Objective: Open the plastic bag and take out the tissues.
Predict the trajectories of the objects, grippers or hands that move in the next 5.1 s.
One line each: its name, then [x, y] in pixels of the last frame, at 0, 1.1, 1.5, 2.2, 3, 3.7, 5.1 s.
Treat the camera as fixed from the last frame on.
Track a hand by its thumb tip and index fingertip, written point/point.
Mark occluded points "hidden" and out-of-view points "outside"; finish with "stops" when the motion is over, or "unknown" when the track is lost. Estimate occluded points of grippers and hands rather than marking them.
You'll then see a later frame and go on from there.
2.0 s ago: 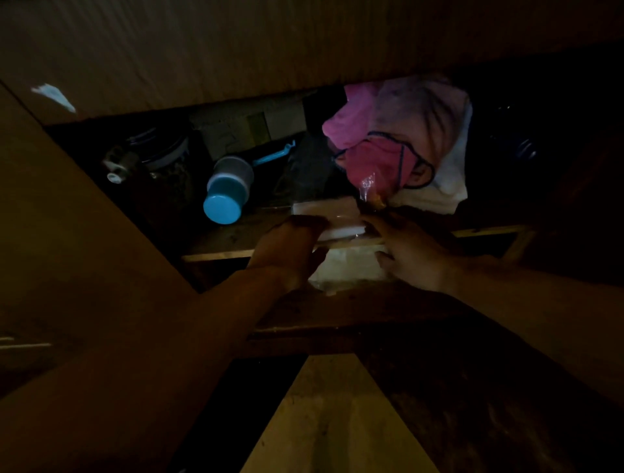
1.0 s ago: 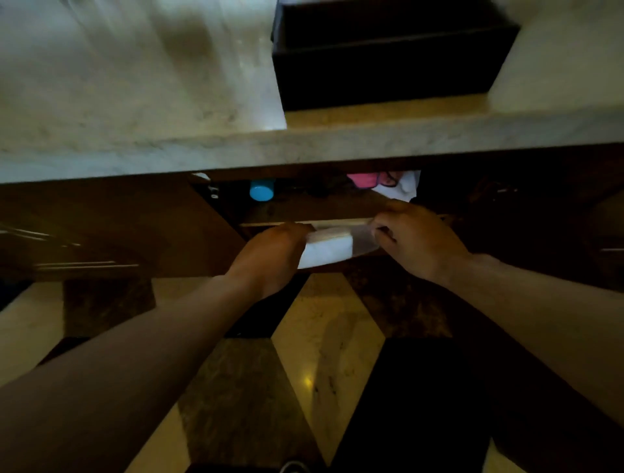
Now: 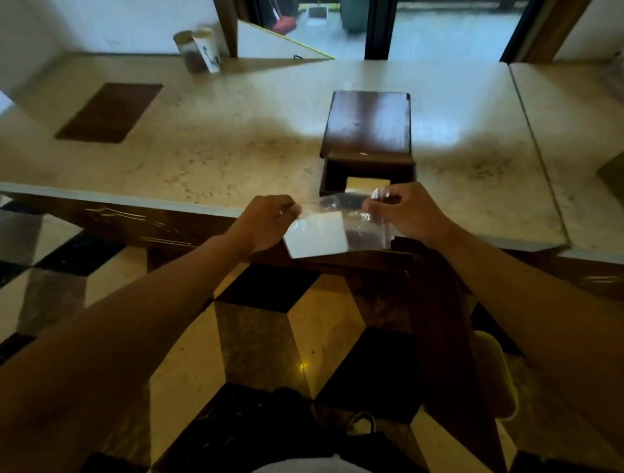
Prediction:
clear plastic zip bag: [337, 226] [300, 162] [298, 153] [302, 145] [301, 141] [301, 154] [303, 148]
stack of white tissues: [317, 235] [293, 167] [291, 157] [298, 155] [302, 152] [300, 158] [302, 151]
left hand: [296, 206]/[297, 214] [285, 161]/[284, 162] [289, 138]/[291, 139] [299, 137]/[301, 138] [297, 134]/[301, 142] [292, 137]/[293, 151] [284, 148]/[271, 155]
right hand: [364, 203]/[368, 210] [301, 130]/[298, 135] [298, 134]/[293, 133] [303, 136]/[302, 139] [299, 134]/[302, 142] [299, 143]/[302, 150] [323, 137]/[330, 138]

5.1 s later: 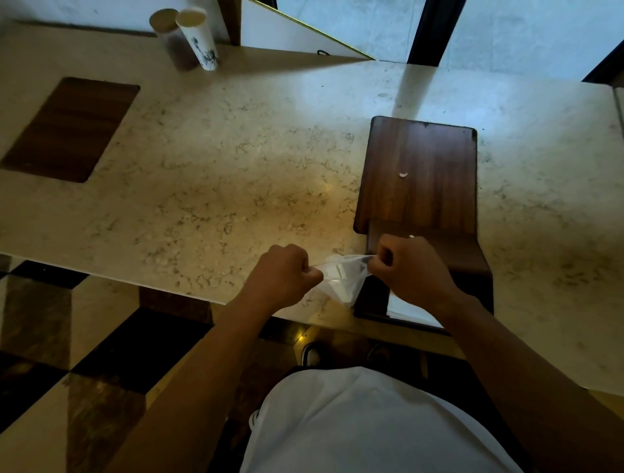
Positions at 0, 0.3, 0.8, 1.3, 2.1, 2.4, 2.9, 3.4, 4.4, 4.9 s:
clear plastic zip bag: [343, 276] [346, 272] [347, 280] [360, 283] [359, 268] [361, 265] [357, 271] [351, 265] [319, 258] [284, 255]
stack of white tissues: [341, 280] [343, 277] [346, 288] [358, 296] [337, 270] [340, 268] [343, 273] [345, 265] [363, 253] [377, 243]
left hand: [313, 268]/[295, 280] [320, 260]/[303, 276] [339, 258]/[334, 278] [360, 261]/[351, 286] [330, 259]/[330, 250] [333, 258]/[334, 244] [336, 265]/[337, 251] [329, 262]/[327, 251] [292, 254]/[293, 253] [265, 270]/[269, 268]
right hand: [372, 257]/[385, 265] [369, 248]/[381, 257] [351, 254]/[344, 257] [355, 269]/[361, 271] [392, 263]/[385, 258] [395, 262]/[387, 263] [371, 270]/[366, 258] [362, 263]/[363, 254] [386, 252]/[382, 240] [396, 245]/[400, 233]

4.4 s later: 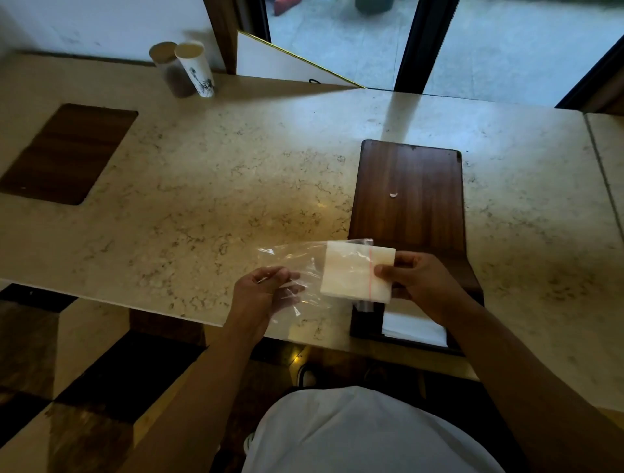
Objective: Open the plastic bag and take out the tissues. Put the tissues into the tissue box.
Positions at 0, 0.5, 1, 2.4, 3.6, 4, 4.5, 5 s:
clear plastic zip bag: [314, 278] [279, 274] [294, 281] [299, 287] stops
stack of white tissues: [357, 272] [370, 262] [353, 278] [400, 305] [413, 315] stops
left hand: [287, 274]/[288, 273] [260, 291]/[264, 288] [300, 304]/[300, 309] [388, 292]/[389, 286] [390, 308]/[383, 302] [395, 308]/[386, 303] [391, 298]/[385, 304] [396, 297]/[385, 302]
right hand: [379, 271]/[375, 259] [388, 263]/[392, 252] [372, 278]/[373, 267] [418, 295]/[415, 292] [434, 314]/[439, 318] [438, 313]/[446, 311] stops

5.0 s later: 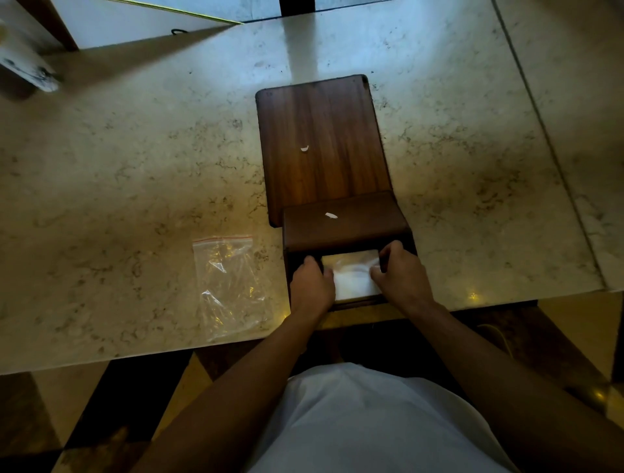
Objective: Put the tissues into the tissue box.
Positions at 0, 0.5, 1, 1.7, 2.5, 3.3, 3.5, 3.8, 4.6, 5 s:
dark brown tissue box: [349, 253] [349, 253] [349, 253] [349, 253] [349, 253] [352, 261] [355, 276] [354, 275] [357, 273] [354, 235]
left hand: [328, 264]/[319, 271] [318, 265]/[317, 265] [270, 256]/[270, 249] [193, 293]/[186, 285] [273, 236]/[271, 232] [266, 230]/[278, 234] [278, 257]/[280, 259] [286, 281]/[278, 272] [292, 245]/[296, 265] [262, 215]/[275, 226]
right hand: [374, 267]/[384, 258] [374, 266]/[381, 252] [321, 248]/[325, 232] [238, 282]/[249, 273] [334, 215]/[336, 210] [421, 203]/[411, 217] [424, 227]/[419, 237] [419, 251]/[418, 247] [415, 221]/[407, 246] [431, 194]/[417, 205]

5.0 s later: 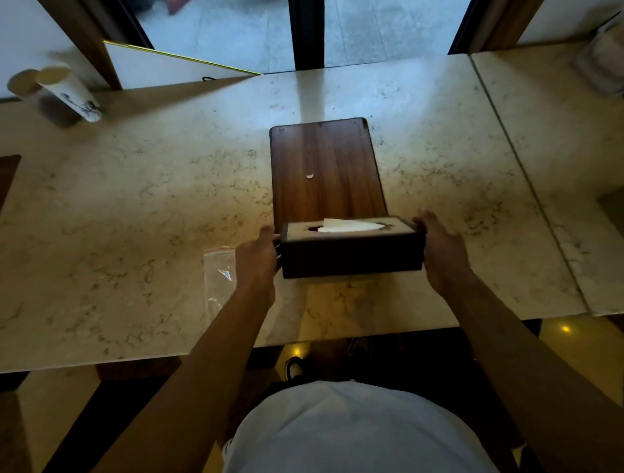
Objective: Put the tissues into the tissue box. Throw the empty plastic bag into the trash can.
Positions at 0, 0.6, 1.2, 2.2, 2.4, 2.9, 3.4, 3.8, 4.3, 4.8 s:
clear plastic zip bag: [224, 291] [224, 291] [224, 291] [230, 294] [225, 299] [261, 277] [507, 319] outside [575, 432] [513, 419]
dark brown tissue box: [351, 247] [348, 268] [352, 269] [352, 269] [352, 269] [352, 269] [352, 269] [352, 269] [352, 269] hidden
left hand: [271, 225]/[281, 235] [294, 283]/[288, 267] [278, 283]/[274, 266] [205, 305]/[206, 304] [204, 301]/[206, 305] [238, 282]/[240, 281] [448, 302]/[469, 298] [603, 372]/[605, 383] [569, 408]/[561, 387] [500, 397]/[504, 396]
right hand: [419, 212]/[408, 223] [396, 271]/[408, 254] [368, 254]/[371, 229] [260, 291]/[265, 293] [252, 289]/[249, 298] [297, 267]/[291, 272] [537, 330]/[537, 311] outside [592, 457]/[614, 460] [529, 439]/[534, 439]

